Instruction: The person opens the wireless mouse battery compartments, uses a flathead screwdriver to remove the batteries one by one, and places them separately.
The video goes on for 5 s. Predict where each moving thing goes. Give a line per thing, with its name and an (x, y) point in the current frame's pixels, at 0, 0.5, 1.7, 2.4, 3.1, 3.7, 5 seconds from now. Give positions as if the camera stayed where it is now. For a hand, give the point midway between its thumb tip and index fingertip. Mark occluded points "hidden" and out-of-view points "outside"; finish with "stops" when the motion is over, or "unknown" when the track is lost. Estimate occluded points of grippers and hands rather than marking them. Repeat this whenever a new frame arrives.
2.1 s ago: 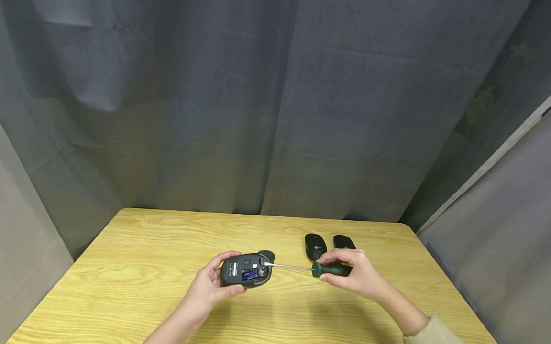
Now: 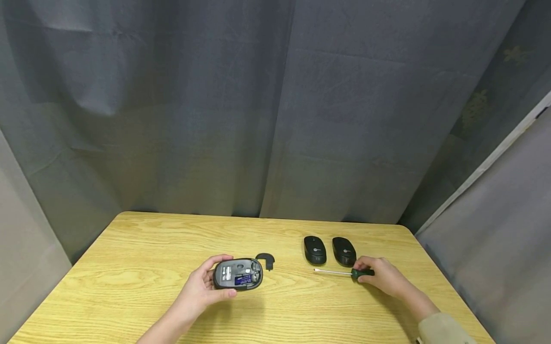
black wireless mouse: (238, 274) (239, 274) (241, 273) (243, 273) (247, 273) (252, 274) (252, 274)
blue AA battery: (244, 280) (245, 279) (247, 278) (249, 277) (253, 278) (259, 279) (263, 278)
left hand: (243, 271) (245, 270) (247, 269) (248, 269) (252, 269) (258, 271) (260, 270)
right hand: (361, 272) (363, 270) (345, 249) (330, 239) (303, 248) (280, 271) (280, 273)

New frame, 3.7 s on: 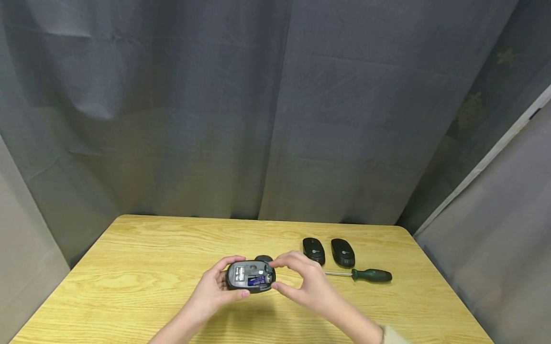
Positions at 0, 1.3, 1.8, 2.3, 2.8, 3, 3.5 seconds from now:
black wireless mouse: (251, 276) (251, 276) (248, 272) (239, 264) (233, 256) stops
blue AA battery: (257, 281) (262, 280) (270, 269) (281, 258) stops
left hand: (257, 272) (259, 272) (254, 269) (245, 262) (239, 254) stops
right hand: (279, 272) (279, 275) (288, 264) (298, 256) stops

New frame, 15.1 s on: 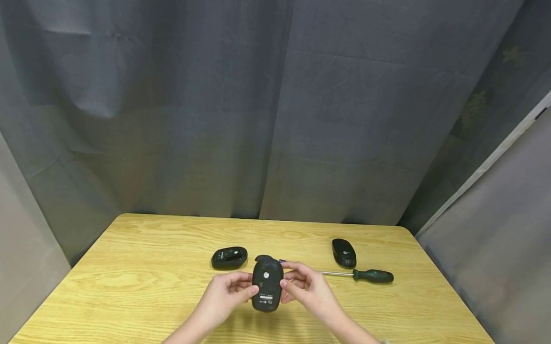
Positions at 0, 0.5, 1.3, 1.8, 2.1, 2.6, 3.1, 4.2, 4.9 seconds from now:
black wireless mouse: (267, 285) (267, 297) (269, 314) (269, 314) (268, 314) (268, 310) (268, 311) stops
black battery cover: (270, 267) (270, 276) (272, 292) (272, 292) (272, 291) (272, 287) (273, 288) (273, 287) (273, 282)
left hand: (267, 279) (267, 284) (270, 298) (271, 298) (271, 298) (270, 294) (271, 297) stops
right hand: (288, 270) (285, 276) (280, 290) (279, 289) (279, 289) (279, 285) (277, 289) (277, 291) (281, 277)

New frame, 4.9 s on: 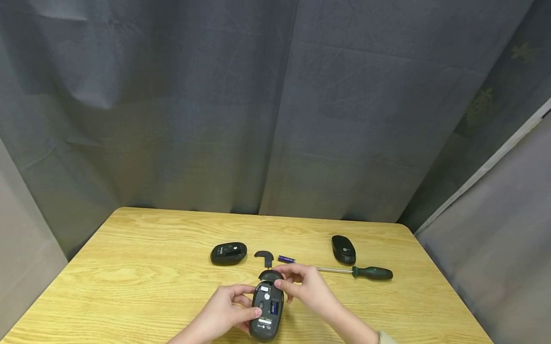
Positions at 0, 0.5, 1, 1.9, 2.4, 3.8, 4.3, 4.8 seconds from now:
black wireless mouse: (267, 312) (262, 313) (251, 308) (249, 299) (250, 298) (264, 303) stops
black battery cover: (275, 279) (282, 269) (271, 281) (270, 289) (271, 290) hidden hidden hidden
left hand: (270, 297) (266, 300) (254, 296) (252, 285) (253, 284) (269, 284) (274, 289) (273, 296)
right hand: (281, 274) (289, 262) (280, 273) (277, 280) (282, 269) (288, 286) (293, 285) (292, 290)

